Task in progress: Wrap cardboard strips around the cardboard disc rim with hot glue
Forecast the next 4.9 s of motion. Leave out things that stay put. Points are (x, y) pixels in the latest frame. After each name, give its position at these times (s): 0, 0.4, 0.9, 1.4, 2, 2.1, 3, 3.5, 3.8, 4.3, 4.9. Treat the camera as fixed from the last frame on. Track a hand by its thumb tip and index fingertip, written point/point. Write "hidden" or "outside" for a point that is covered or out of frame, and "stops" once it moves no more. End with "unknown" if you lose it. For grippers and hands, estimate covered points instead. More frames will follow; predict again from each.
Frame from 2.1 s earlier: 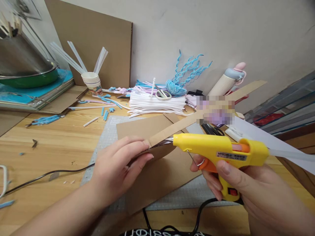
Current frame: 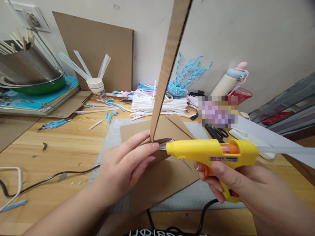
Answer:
yellow hot glue gun: (217, 156) (220, 155) (223, 153) (223, 152) (224, 151) (224, 150) (223, 150) (223, 150) (222, 150) (222, 150) (246, 139)
long cardboard strip: (166, 69) (165, 69) (161, 66) (152, 67) (140, 71) (139, 71) (127, 71) (122, 73) (120, 73) (121, 73) (124, 68)
left hand: (147, 155)/(154, 146) (147, 155)/(154, 146) (144, 154)/(152, 146) (145, 153)/(153, 144) (143, 151)/(151, 142) (143, 151)/(150, 142) (140, 149)/(148, 141) (139, 147)/(146, 140) (140, 146)/(146, 140) (141, 146)/(146, 140) (141, 149)/(149, 143)
right hand: (206, 159)/(199, 175) (211, 158)/(203, 175) (213, 155)/(208, 177) (215, 153)/(211, 174) (220, 156)/(213, 173) (219, 155)/(212, 172) (220, 152)/(216, 170) (218, 151)/(213, 166) (219, 152)/(216, 168) (218, 151)/(216, 169) (235, 142)/(217, 150)

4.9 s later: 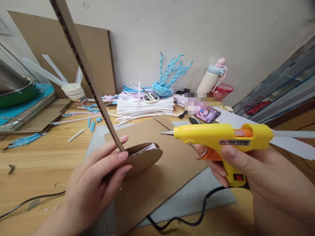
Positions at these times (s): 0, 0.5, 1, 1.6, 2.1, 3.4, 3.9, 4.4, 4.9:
yellow hot glue gun: (224, 140) (173, 128) (178, 127) (184, 125) (174, 131) (177, 129) (177, 130) (182, 129) (185, 129)
long cardboard strip: (87, 73) (174, 72) (209, 75) (124, 72) (81, 76) (83, 76) (82, 75) (88, 76) (89, 76)
left hand: (121, 162)/(126, 156) (118, 163)/(127, 157) (112, 168)/(132, 161) (118, 165)/(127, 164) (120, 164)/(132, 156) (118, 162)/(126, 161) stops
right hand: (213, 145)/(199, 153) (167, 131)/(172, 152) unknown

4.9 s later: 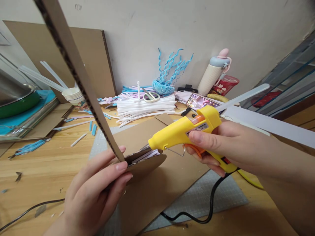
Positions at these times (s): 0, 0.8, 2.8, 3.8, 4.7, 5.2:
yellow hot glue gun: (190, 130) (194, 130) (204, 133) (207, 133) (207, 135) (205, 135)
long cardboard strip: (82, 79) (81, 78) (68, 80) (67, 88) (81, 116) (79, 110)
left hand: (120, 168)/(126, 168) (120, 167)/(125, 167) (117, 166)/(123, 164) (117, 165)/(126, 159) (118, 167)/(123, 160) (118, 168)/(120, 161)
right hand: (185, 134)/(193, 155) (191, 135)/(197, 153) (198, 137)/(206, 154) (200, 135)/(202, 150) (201, 135)/(205, 155) (201, 136)/(205, 155)

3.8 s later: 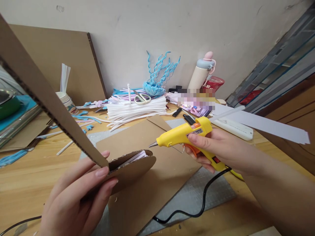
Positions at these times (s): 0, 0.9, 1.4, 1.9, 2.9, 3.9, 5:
yellow hot glue gun: (189, 134) (188, 136) (187, 137) (188, 137) (185, 144) (168, 161) (168, 161)
long cardboard strip: (42, 95) (58, 125) (55, 119) (56, 118) (54, 116) (142, 66) (146, 146)
left hand: (103, 172)/(111, 166) (105, 174)/(104, 168) (104, 175)/(101, 169) (105, 176)/(102, 168) (103, 174)/(101, 163) (102, 174)/(95, 159) (102, 174)/(112, 164)
right hand: (183, 136)/(189, 150) (184, 137)/(191, 155) (184, 137)/(192, 155) (181, 142)/(194, 156) (179, 144)/(184, 158) unknown

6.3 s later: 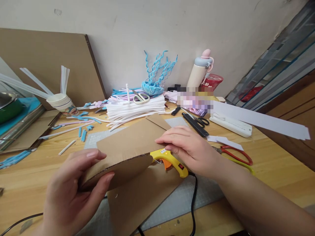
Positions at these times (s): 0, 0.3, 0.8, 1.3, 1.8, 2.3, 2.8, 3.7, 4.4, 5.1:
layered cardboard disc: (118, 172) (119, 171) (118, 170) (118, 170) (118, 170) (117, 168) (132, 180) (128, 199) (136, 176) (133, 174)
long cardboard strip: (143, 149) (142, 150) (140, 150) (140, 150) (140, 150) (138, 149) (144, 168) (133, 188) (140, 163) (138, 158)
left hand: (101, 170)/(97, 152) (102, 169)/(99, 151) (101, 169)/(99, 151) (102, 169)/(99, 153) (101, 168)/(98, 153) (103, 169)/(96, 149) (102, 185)/(102, 157) (94, 226)/(115, 192) (116, 183)/(116, 151) (115, 178)/(113, 147)
right hand: (166, 146)/(156, 145) (161, 147)/(153, 148) (159, 149)/(151, 150) (155, 153)/(150, 152) (155, 152)/(150, 153) (152, 154)/(148, 153) (166, 164)/(161, 163) (163, 179)/(151, 183) (159, 164)/(154, 163) (159, 162)/(148, 156)

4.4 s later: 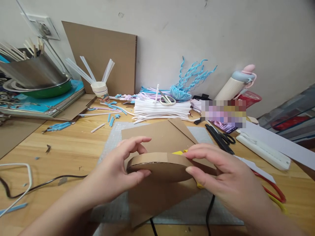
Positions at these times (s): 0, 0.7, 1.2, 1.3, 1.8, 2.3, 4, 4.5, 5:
layered cardboard disc: (165, 168) (163, 164) (161, 167) (161, 167) (163, 172) (167, 176) (170, 192) (170, 183) (171, 175)
long cardboard strip: (170, 157) (169, 153) (168, 156) (168, 157) (172, 165) (176, 159) (177, 187) (174, 185) (171, 182)
left hand: (145, 168)/(148, 141) (143, 164)/(145, 137) (143, 165)/(148, 140) (143, 166)/(148, 140) (146, 173)/(150, 143) (125, 219)/(162, 158) unknown
right hand: (189, 163)/(185, 161) (192, 161)/(181, 153) (186, 163)/(180, 160) (186, 164)/(179, 159) (190, 171)/(184, 165) (196, 171)/(193, 166) (192, 187)/(186, 181) unknown

